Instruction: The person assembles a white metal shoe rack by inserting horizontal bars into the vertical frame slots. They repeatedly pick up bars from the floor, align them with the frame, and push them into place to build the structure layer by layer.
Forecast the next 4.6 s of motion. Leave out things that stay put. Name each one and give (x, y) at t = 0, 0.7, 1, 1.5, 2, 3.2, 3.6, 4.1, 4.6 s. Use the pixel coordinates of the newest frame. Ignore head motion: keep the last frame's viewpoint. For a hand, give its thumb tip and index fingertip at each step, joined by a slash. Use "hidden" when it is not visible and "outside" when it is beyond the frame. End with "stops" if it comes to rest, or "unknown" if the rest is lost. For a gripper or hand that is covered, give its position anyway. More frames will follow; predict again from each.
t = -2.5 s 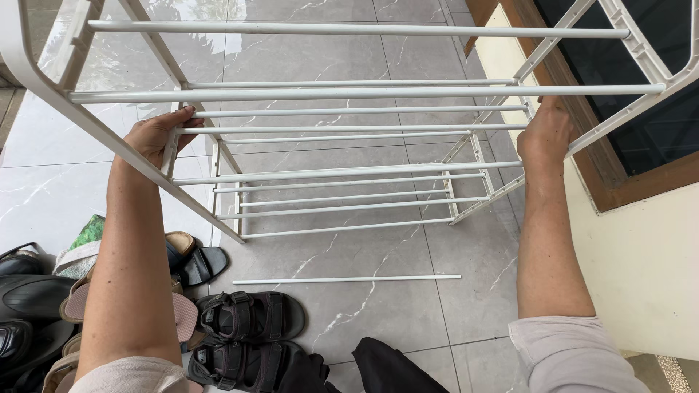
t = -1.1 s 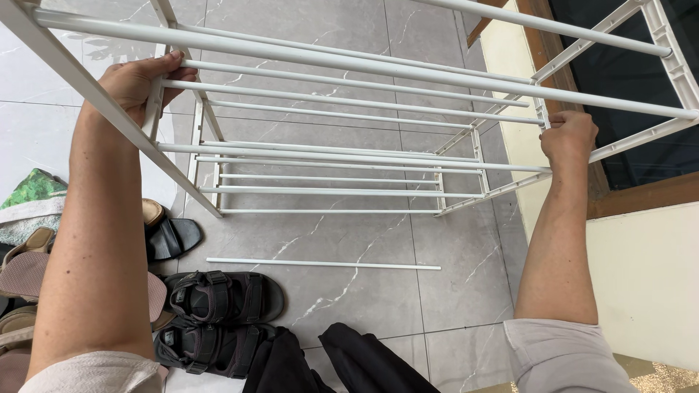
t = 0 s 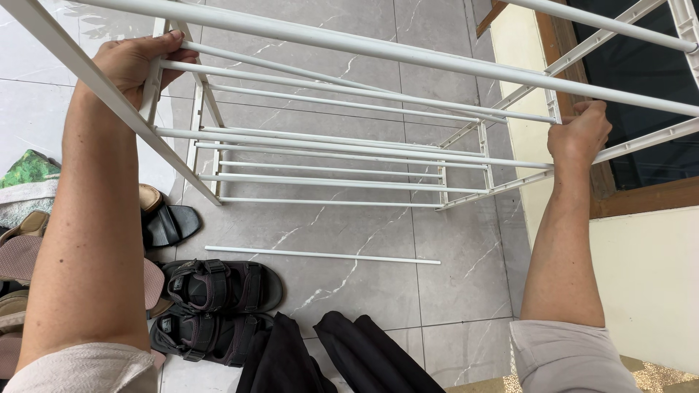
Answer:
white metal bar: (349, 84) (344, 81) (354, 75) (366, 72) (367, 77) (366, 75) (369, 73) (361, 84) (366, 66)
right hand: (555, 129)/(576, 108) (545, 123)/(562, 112) (554, 122)/(557, 107) (559, 110)/(556, 103) (551, 97)/(546, 101) (541, 112)/(549, 97) (541, 109)/(548, 100) (550, 101)/(549, 100) (552, 99)/(548, 96)

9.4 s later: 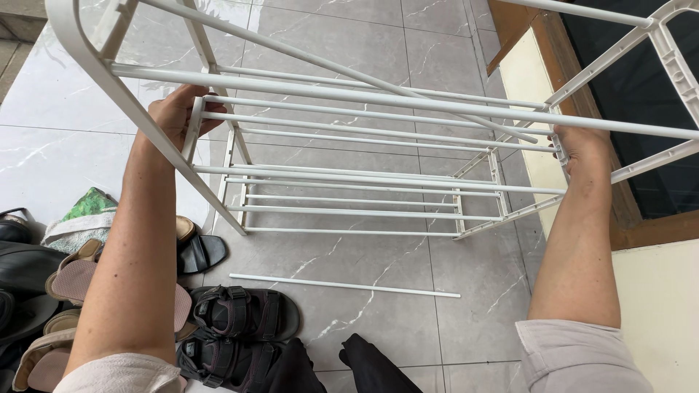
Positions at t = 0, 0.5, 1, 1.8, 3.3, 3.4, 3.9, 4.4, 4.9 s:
white shoe rack: (369, 147) (373, 151) (373, 151) (397, 137) (390, 137) (389, 135) (386, 136) (386, 137) (399, 160)
white metal bar: (360, 77) (360, 77) (360, 77) (360, 77) (412, 19) (409, 18) (388, 16) (372, 15) (357, 18)
left hand: (203, 87)/(210, 95) (47, 119)/(63, 108) (305, 114)/(314, 96) (482, 113)/(485, 93) (546, 55)/(529, 48) (548, 54)/(530, 47) (547, 51)/(530, 52) (556, 53)/(539, 61) (608, 68)/(583, 65)
right hand: (554, 124)/(560, 121) (516, 150)/(523, 134) outside outside outside outside outside outside outside

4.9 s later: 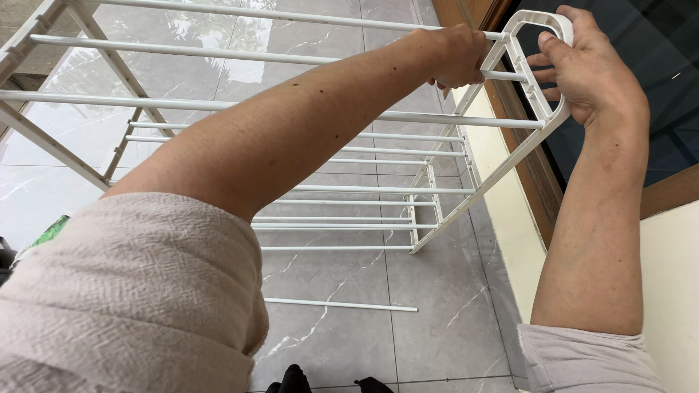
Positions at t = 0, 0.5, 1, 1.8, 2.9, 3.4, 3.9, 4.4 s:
white shoe rack: (328, 169) (345, 174) (342, 181) (296, 169) (297, 158) (312, 154) (317, 151) (323, 148)
white metal bar: (278, 58) (278, 57) (274, 56) (318, 61) stops
left hand: (479, 78)/(463, 78) (496, 79)/(495, 67) (502, 79)/(496, 63) (366, 43)/(359, 15) (41, 96)/(49, 86) (401, 165)/(404, 155) (454, 155)/(454, 151) (460, 154)/(457, 147)
right hand: (546, 42)/(562, 6) (546, 39)/(558, 3) (546, 35)/(553, 0) (540, 61)/(561, 34) (611, 60)/(585, 62) (505, 152)/(498, 154) (486, 154)/(479, 147) (484, 152)/(478, 147)

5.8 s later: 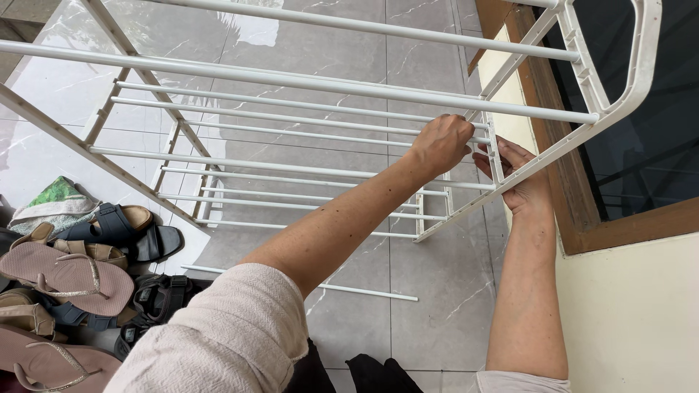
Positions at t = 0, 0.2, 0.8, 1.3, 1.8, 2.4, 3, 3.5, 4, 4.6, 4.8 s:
white shoe rack: (306, 133) (298, 138) (294, 163) (296, 150) (293, 141) (277, 135) (292, 164) stops
white metal bar: (323, 286) (323, 286) (323, 286) (323, 286) (323, 286) (323, 286) (323, 286) (323, 286) (318, 279) (307, 309) (293, 366)
left hand: (465, 149)/(461, 140) (451, 151)/(451, 126) (219, 157)/(174, 127) outside/(95, 101) (32, 77)/(126, 88) (32, 81)/(128, 89) (13, 181)/(62, 161) (96, 280)/(117, 265) (138, 290)/(147, 279) (190, 256)/(185, 235) (180, 230)/(229, 207)
right hand: (502, 146)/(492, 140) (517, 142)/(496, 143) (574, 180)/(525, 167) (589, 135)/(525, 138) (569, 133)/(493, 132) (568, 134)/(496, 136) (548, 210)/(513, 201) (334, 255)/(333, 249) (315, 270)/(312, 260) (311, 288)/(312, 277) (323, 286)/(329, 263)

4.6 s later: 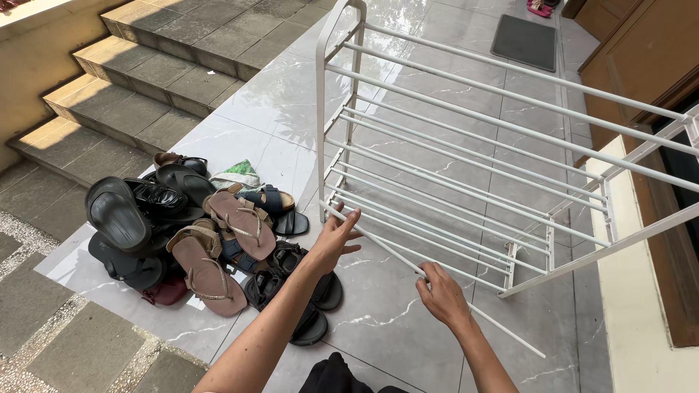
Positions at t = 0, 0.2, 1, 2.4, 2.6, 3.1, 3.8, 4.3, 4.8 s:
white shoe rack: (459, 164) (459, 164) (459, 164) (460, 160) (463, 159) (463, 159) (463, 152) (469, 151) (472, 155)
white metal bar: (433, 278) (472, 268) outside (517, 44) (519, 37) (502, 34) (499, 38) (511, 44) (515, 45)
left hand: (356, 214)/(339, 207) (391, 179)/(408, 182) (357, 7)/outside (354, 25)/(359, 44) (357, 40)/(355, 52) (354, 37)/(358, 51) outside/(354, 43) outside/(361, 31) (356, 14)/(361, 31)
right hand: (420, 278)/(421, 272) (455, 260)/(461, 246) outside (494, 67)/(494, 68) (497, 60)/(499, 62) (492, 59)/(490, 66) (491, 65)/(488, 70) (503, 71)/(498, 81) (503, 72)/(499, 85)

